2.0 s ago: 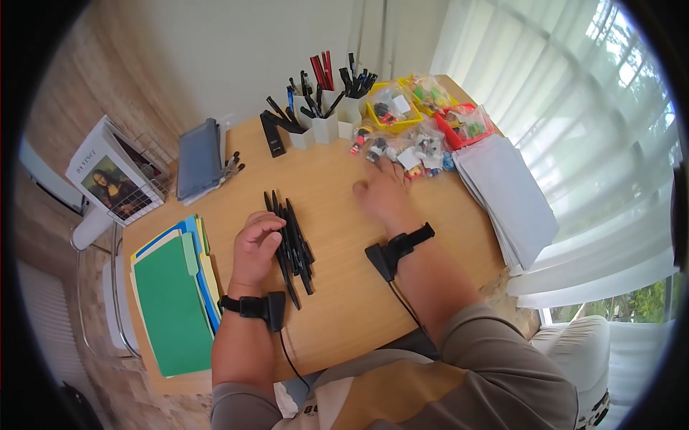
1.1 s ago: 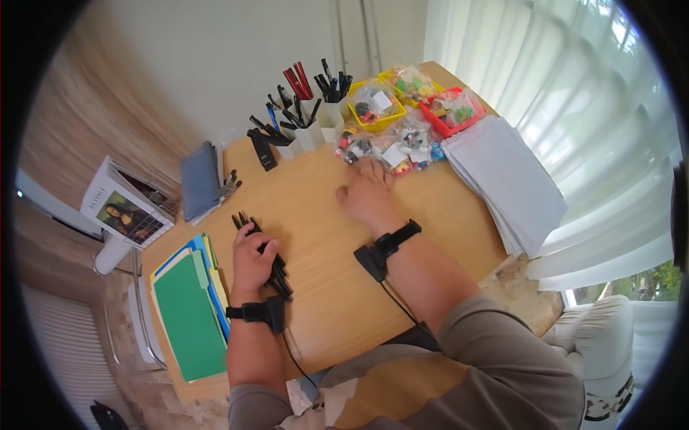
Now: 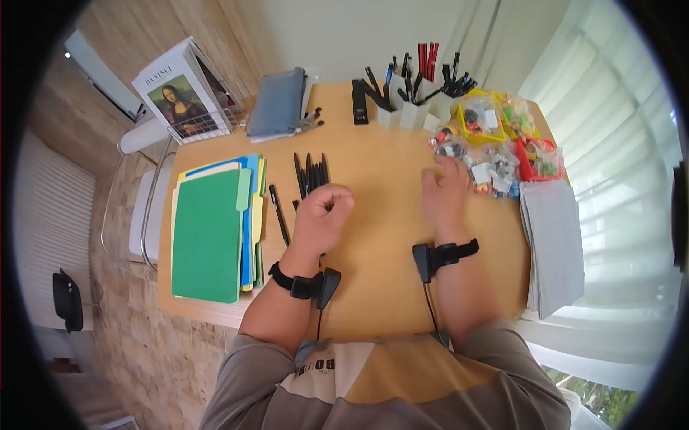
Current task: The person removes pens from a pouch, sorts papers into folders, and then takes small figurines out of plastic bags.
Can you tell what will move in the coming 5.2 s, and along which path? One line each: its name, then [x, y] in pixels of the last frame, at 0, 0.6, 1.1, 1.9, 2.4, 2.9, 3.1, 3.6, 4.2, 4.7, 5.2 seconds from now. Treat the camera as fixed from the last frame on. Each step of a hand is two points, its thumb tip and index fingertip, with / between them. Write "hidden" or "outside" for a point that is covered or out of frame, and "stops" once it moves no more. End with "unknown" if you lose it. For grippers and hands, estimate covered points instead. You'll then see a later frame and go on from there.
clear plastic bag: [442, 137] [442, 137] [442, 137] [442, 137] [442, 137] [442, 137] [442, 137] [442, 137] [442, 137] [437, 146] [400, 199]
bag of black and white figurines: [452, 149] [452, 149] [452, 149] [452, 149] [452, 149] [452, 149] [452, 149] [452, 149] [452, 149] [443, 157] [431, 168]
left hand: [349, 202]/[351, 200] [329, 225]/[311, 202] [326, 216]/[312, 197] [328, 215]/[315, 197] [330, 217]/[315, 197] [326, 214]/[314, 196] [328, 215]/[313, 197] [325, 214]/[314, 197] [328, 212]/[312, 188] [366, 196]/[367, 195] [381, 215]/[374, 192]
right hand: [429, 173]/[438, 157] [515, 350]/[507, 359] [456, 355]/[441, 362] [445, 326]/[426, 332] [445, 313]/[422, 319] [451, 315]/[427, 320] [463, 331]/[438, 336] [417, 322]/[390, 326] [397, 177]/[401, 162] [428, 158]/[430, 159] [416, 193]/[413, 197]

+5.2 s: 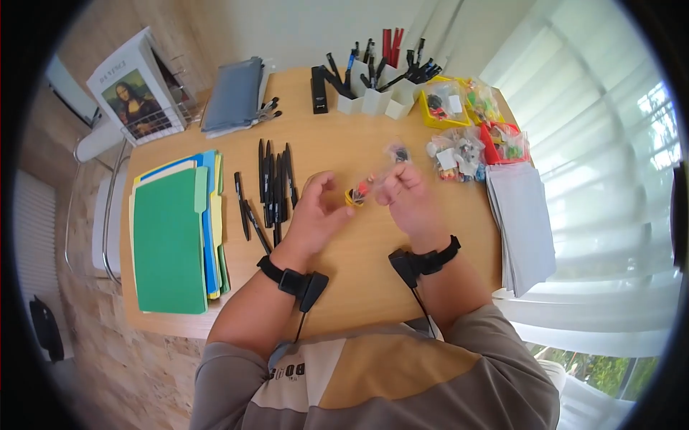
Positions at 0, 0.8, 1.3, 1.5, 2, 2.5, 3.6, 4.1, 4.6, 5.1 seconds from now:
yellow plastic basket: [445, 104] [445, 104] [445, 104] [445, 104] [445, 104] [445, 104] [441, 103] [443, 156] [394, 167] [381, 166]
clear plastic bag: [366, 188] [347, 190] [365, 183] [364, 187] [364, 199] [364, 203] [355, 208] stops
bag of black and white figurines: [397, 155] [406, 159] [406, 159] [406, 159] [406, 159] [388, 158] [346, 152] stops
yellow figurine: [353, 198] [379, 199] [395, 198] [389, 200] [372, 206] [355, 212] stops
left hand: [348, 206]/[339, 182] [332, 190]/[341, 178] [324, 182]/[333, 174] [325, 190]/[326, 187] [328, 193]/[329, 191] [327, 203]/[329, 196] [333, 202]/[334, 198] [334, 199]/[335, 197] stops
right hand: [385, 180]/[382, 185] [359, 200]/[362, 185] [382, 189]/[383, 182] [382, 193]/[381, 190] [380, 186]/[382, 178] [385, 174]/[390, 161] [439, 100]/[470, 89] [467, 178]/[481, 149] [428, 178]/[404, 180] [408, 192]/[410, 182]

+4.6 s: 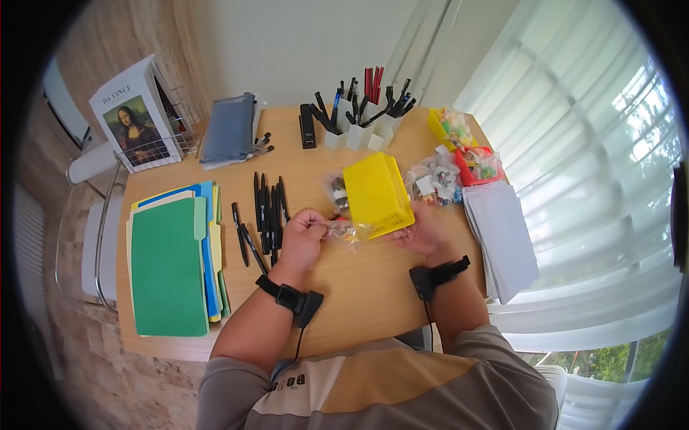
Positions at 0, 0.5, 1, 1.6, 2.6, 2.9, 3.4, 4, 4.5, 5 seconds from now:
yellow plastic basket: [378, 195] [369, 193] [379, 202] [454, 174] [421, 137] stops
clear plastic bag: [347, 233] [343, 236] [340, 240] [341, 233] [343, 234] [341, 230] [335, 220] [355, 218] [432, 151] [431, 141]
bunch of bags with gray figurines: [434, 181] [434, 181] [434, 181] hidden [427, 185] [410, 196] stops
left hand: [324, 226]/[324, 223] [322, 224]/[324, 221] [322, 227]/[325, 223] [319, 218]/[323, 219] [320, 216]/[326, 218] [316, 212]/[324, 218] [312, 218]/[312, 213] [337, 231]/[331, 209] [332, 231]/[331, 215] [333, 231]/[333, 219]
right hand: [409, 202]/[387, 206] [392, 216]/[393, 207] [406, 227]/[400, 216] [491, 196]/[485, 176] [427, 162]/[443, 148] [412, 197]/[426, 180] [382, 215]/[394, 188] [384, 213]/[390, 204] [458, 159]/[458, 156] [448, 125]/[449, 121]

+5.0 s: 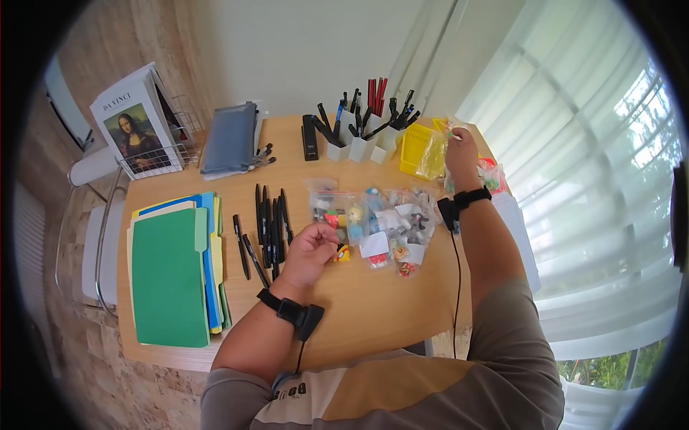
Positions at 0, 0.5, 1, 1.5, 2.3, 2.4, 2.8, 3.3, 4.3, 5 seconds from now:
clear plastic bag: [434, 154] hidden hidden hidden hidden [450, 175] [452, 212] [452, 260] stops
right hand: [451, 138]/[453, 133] [434, 165]/[445, 157] [446, 168]/[444, 169] [438, 166]/[437, 167] [446, 161]/[445, 161] [457, 164]/[456, 162] [475, 269]/[474, 265] [468, 256]/[472, 238] [471, 196]/[474, 193] [405, 296]/[406, 275]

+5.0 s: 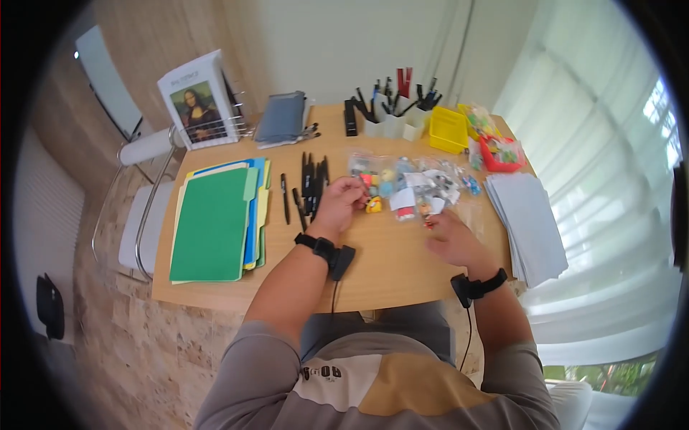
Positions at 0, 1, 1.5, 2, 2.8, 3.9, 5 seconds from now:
bag of multicolored figurines: [377, 177] [377, 177] [377, 177] [377, 177] [377, 177] [375, 170] [392, 169]
labeled bag with red figurine: [404, 204] [386, 192] [382, 204] [368, 193] [347, 189] [367, 206] [379, 204]
left hand: [358, 189]/[359, 185] [367, 187]/[366, 183] [383, 208]/[388, 187] [360, 185]/[360, 183] [331, 180]/[338, 174] [358, 190]/[365, 190] [360, 194]/[364, 192]
right hand: [428, 244]/[429, 224] [393, 178]/[395, 181] [387, 182]/[388, 181] [383, 187]/[380, 180] [385, 203]/[387, 196] [377, 208]/[377, 196] [403, 174]/[400, 159]

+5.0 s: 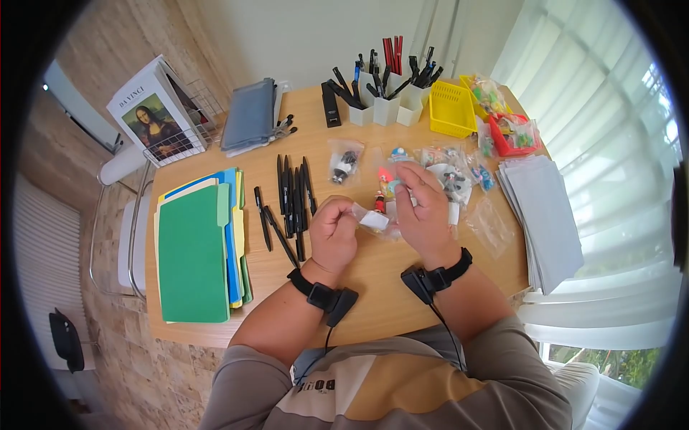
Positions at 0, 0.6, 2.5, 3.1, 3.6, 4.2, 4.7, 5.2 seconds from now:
bag of multicolored figurines: [389, 181] [386, 195] [383, 196] [380, 206] [381, 196] [374, 199] [373, 202] [376, 190]
labeled bag with red figurine: [375, 220] [377, 222] [385, 225] [388, 232] [385, 234] [380, 233] [373, 231] [375, 229]
left hand: [350, 214]/[355, 211] [353, 213]/[357, 213] [365, 214]/[365, 212] [369, 219]/[370, 219] [371, 215]/[372, 214] [366, 213]/[367, 208] [361, 208]/[362, 205] [360, 207]/[361, 208]
right hand: [403, 187]/[398, 170] [407, 193]/[397, 181] [398, 183]/[396, 176] [397, 185]/[390, 183] [379, 199]/[384, 181] [379, 202]/[379, 192] [376, 212]/[377, 185] [385, 197]/[393, 174]

